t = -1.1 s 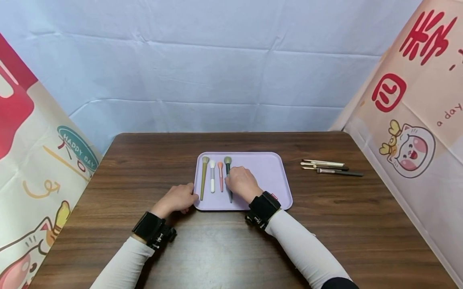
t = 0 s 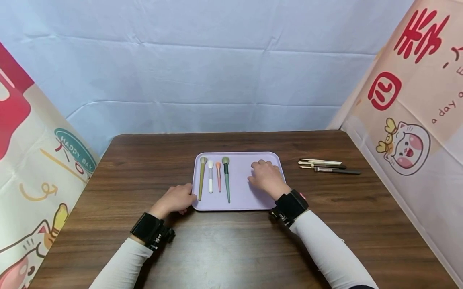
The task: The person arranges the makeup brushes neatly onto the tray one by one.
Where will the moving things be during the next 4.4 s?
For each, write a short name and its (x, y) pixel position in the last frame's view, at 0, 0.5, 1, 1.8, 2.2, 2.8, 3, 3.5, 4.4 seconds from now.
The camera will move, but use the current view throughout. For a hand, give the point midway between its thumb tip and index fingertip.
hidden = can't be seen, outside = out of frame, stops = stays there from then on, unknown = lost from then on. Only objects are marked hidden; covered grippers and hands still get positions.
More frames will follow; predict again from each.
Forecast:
right hand: (256, 172) (269, 170) (284, 171) (298, 172) (303, 173) (315, 172) (319, 172) (330, 172) (339, 172)

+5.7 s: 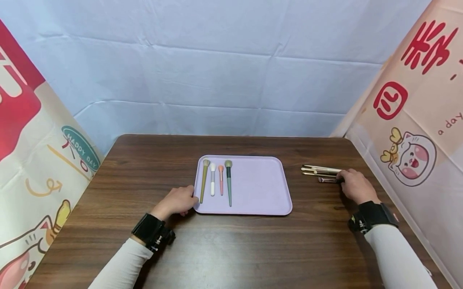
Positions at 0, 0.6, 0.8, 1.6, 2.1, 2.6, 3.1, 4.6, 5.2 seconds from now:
black makeup brush with silver ferrule: (337, 181) (337, 179) (337, 178) (328, 179) (321, 179) (312, 178) (304, 180) (280, 178) (270, 180)
right hand: (345, 180) (345, 180) (344, 179) (334, 178) (327, 178) (319, 178) (311, 179) (288, 179) (277, 181)

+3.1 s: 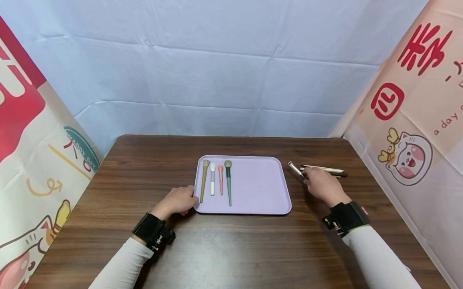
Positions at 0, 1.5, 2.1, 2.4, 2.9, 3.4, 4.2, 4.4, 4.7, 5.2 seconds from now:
black makeup brush with silver ferrule: (304, 178) (281, 177) (270, 178) (264, 179) (253, 180) (243, 181) (238, 184) stops
right hand: (310, 179) (287, 179) (277, 180) (270, 181) (259, 182) (248, 184) (244, 185) stops

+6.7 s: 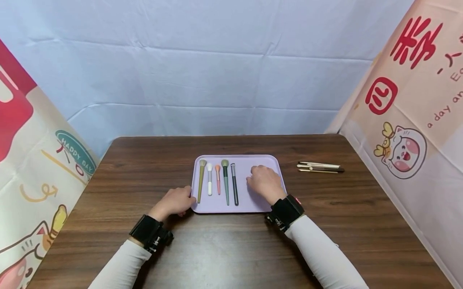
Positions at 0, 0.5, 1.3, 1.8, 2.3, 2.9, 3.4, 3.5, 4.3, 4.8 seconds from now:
right hand: (256, 178) (265, 177) (278, 174) (284, 175) (290, 175) (302, 173) (312, 173) (314, 174) stops

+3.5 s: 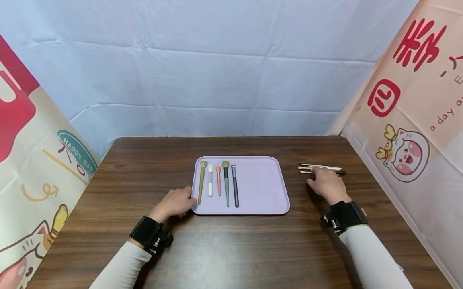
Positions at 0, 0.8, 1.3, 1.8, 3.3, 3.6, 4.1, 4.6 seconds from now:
thin olive-gold makeup brush: (311, 173) (311, 173) (314, 173) (316, 176) (306, 176) (299, 176) (290, 176) (277, 179)
right hand: (315, 175) (319, 174) (318, 174) (322, 176) (314, 178) (308, 178) (297, 178) (287, 175)

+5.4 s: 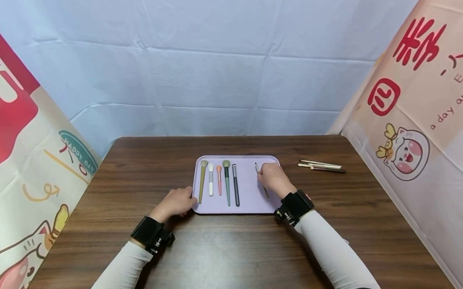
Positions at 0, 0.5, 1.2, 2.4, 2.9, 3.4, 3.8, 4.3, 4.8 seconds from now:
thin olive-gold makeup brush: (261, 180) (251, 180) (245, 182) stops
right hand: (268, 178) (259, 178) (251, 180) (250, 181) (251, 180) (257, 176) (267, 173) (279, 171) (296, 171)

